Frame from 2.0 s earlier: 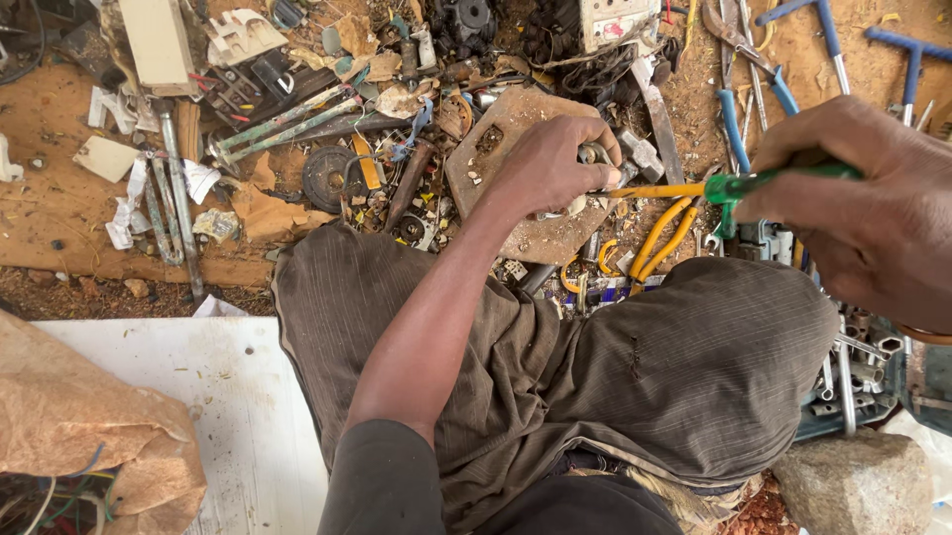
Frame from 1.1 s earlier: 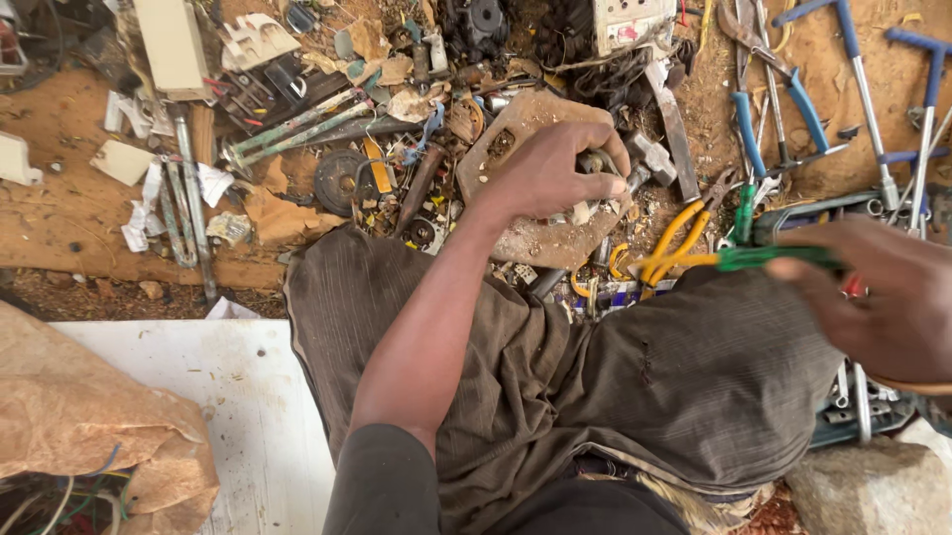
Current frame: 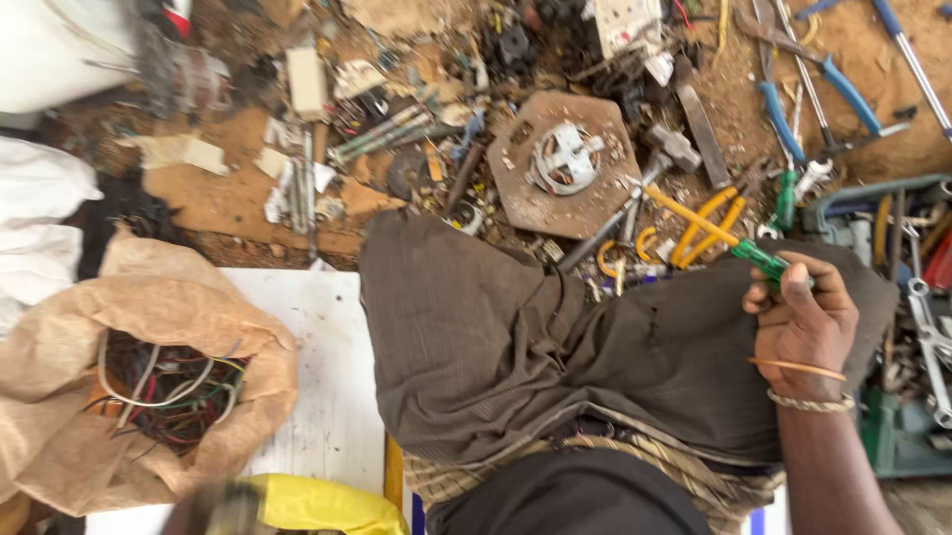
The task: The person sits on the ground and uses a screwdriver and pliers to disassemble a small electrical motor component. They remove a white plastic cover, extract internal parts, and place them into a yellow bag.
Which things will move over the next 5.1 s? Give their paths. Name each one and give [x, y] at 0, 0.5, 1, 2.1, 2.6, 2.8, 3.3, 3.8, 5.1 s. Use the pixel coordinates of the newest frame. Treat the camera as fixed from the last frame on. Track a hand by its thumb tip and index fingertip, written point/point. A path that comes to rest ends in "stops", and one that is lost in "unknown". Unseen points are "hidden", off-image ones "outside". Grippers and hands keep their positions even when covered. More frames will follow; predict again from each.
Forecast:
green-handled screwdriver with yellow shaft: [721, 236] [746, 210] [781, 231] [681, 220] [696, 208] [703, 210] [704, 196] [691, 205] [629, 155]
small electric motor with white metal bracket: [565, 159] [565, 159] [569, 158] [591, 160] [590, 162] [590, 162] [582, 161] [589, 164] [564, 157]
left hand: [282, 457]/[250, 409] [286, 472]/[262, 452] [577, 214]/[542, 124] [612, 214]/[608, 204] [611, 211]/[610, 201] [612, 211]/[611, 202] [589, 181]/[591, 127] [597, 192]/[599, 144] [499, 119]/[513, 118]
right hand: [800, 268]/[790, 263] [823, 257]/[808, 260] [783, 304]/[767, 273] [717, 252]/[721, 222] [731, 238]/[737, 200] [740, 239]/[743, 200] [714, 203]/[732, 206] [708, 218]/[728, 202] [655, 166]/[691, 138]

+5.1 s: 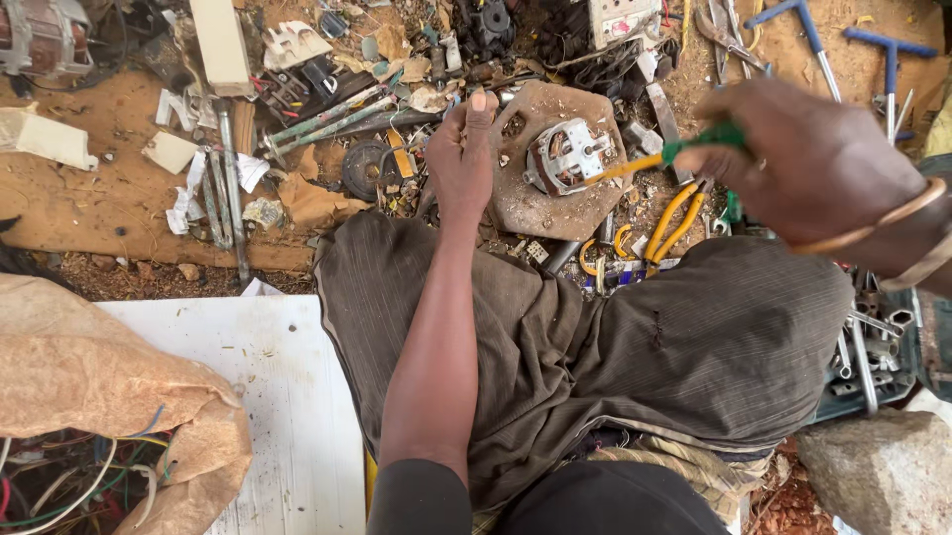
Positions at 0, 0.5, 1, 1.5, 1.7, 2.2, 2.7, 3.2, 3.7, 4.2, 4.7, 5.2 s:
green-handled screwdriver with yellow shaft: [660, 159] [658, 174] [657, 169] [650, 159] [645, 168] [643, 166] [633, 167] [652, 162] [650, 161] [661, 157] [669, 158] [685, 155]
left hand: [481, 108]/[487, 107] [488, 105]/[494, 115] [466, 412]/[448, 419] [516, 178]/[517, 177] [555, 203]/[558, 181] [544, 196]/[549, 188] [549, 191]/[558, 177] [555, 196]/[557, 179] [558, 193]/[559, 178] [567, 193]/[561, 180] [562, 200]/[564, 184] [574, 200]/[568, 178]
right hand: [696, 173]/[725, 145] [701, 170]/[691, 164] [692, 185]/[700, 157] [689, 160]/[686, 131] [689, 173]/[686, 155] [673, 169]/[683, 140] [666, 175]/[669, 151] [676, 161]/[687, 152] [680, 164]/[679, 141] [691, 160]/[699, 151] [715, 165]/[714, 138] [719, 158]/[742, 129]

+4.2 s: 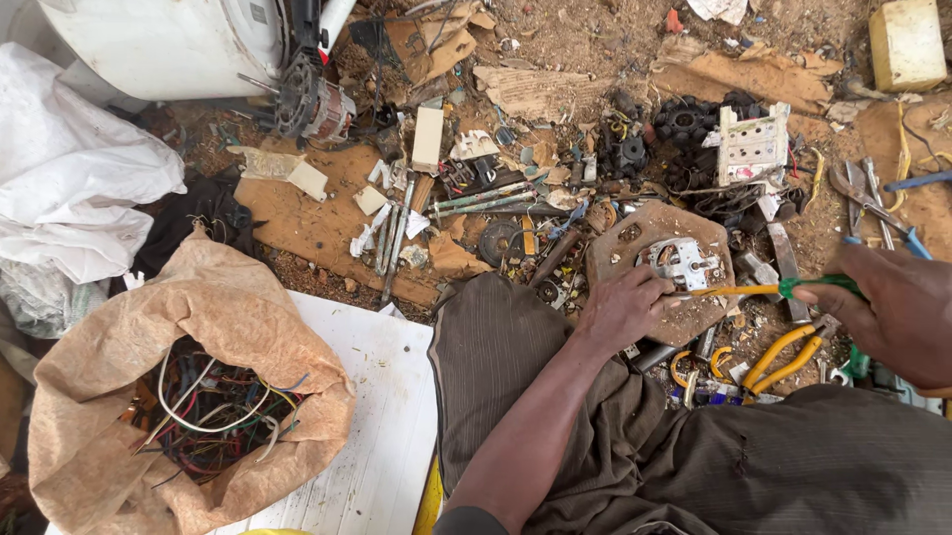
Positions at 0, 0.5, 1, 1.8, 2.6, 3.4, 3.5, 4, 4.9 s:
green-handled screwdriver with yellow shaft: [771, 288] [772, 287] [792, 290] [792, 289] [785, 317] [807, 309] [811, 309] [825, 297] [830, 309]
left hand: [670, 302]/[667, 289] [664, 307]/[669, 293] [675, 310]/[674, 288] [685, 315]/[690, 291] [683, 313]/[690, 299] [684, 309]/[684, 293] [684, 308]/[684, 293] [684, 308]/[682, 293] [682, 309]/[693, 298]
right hand: [802, 298]/[813, 292] [817, 303]/[821, 279] [827, 299]/[856, 278] [830, 292]/[855, 290] [843, 344]/[832, 320] [869, 332]/[872, 304] [878, 336]/[880, 304] [877, 312]/[883, 300] [869, 317]/[893, 327]

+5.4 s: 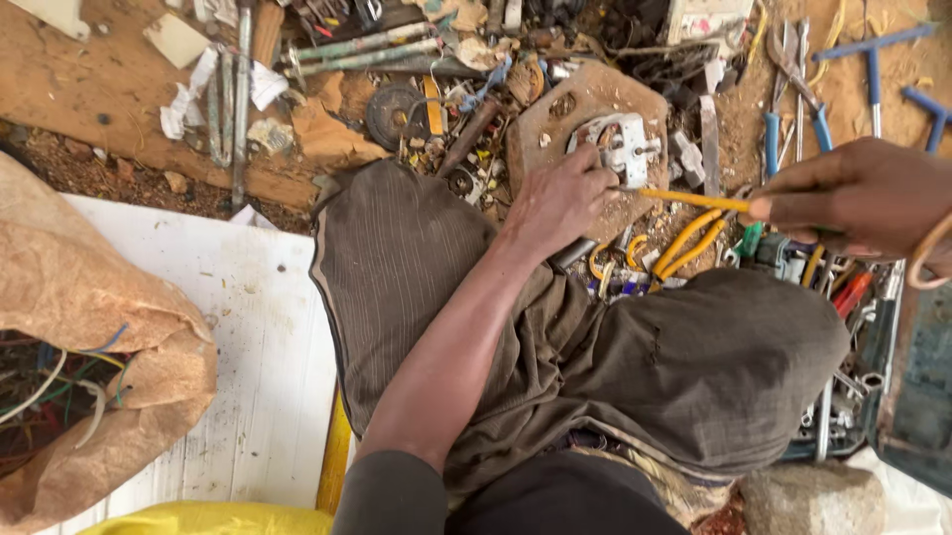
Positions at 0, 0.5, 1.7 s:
green-handled screwdriver with yellow shaft: [739, 205] [745, 187] [749, 193]
right hand: [757, 218]/[770, 215] [779, 229]/[772, 183] [808, 189]/[817, 191]

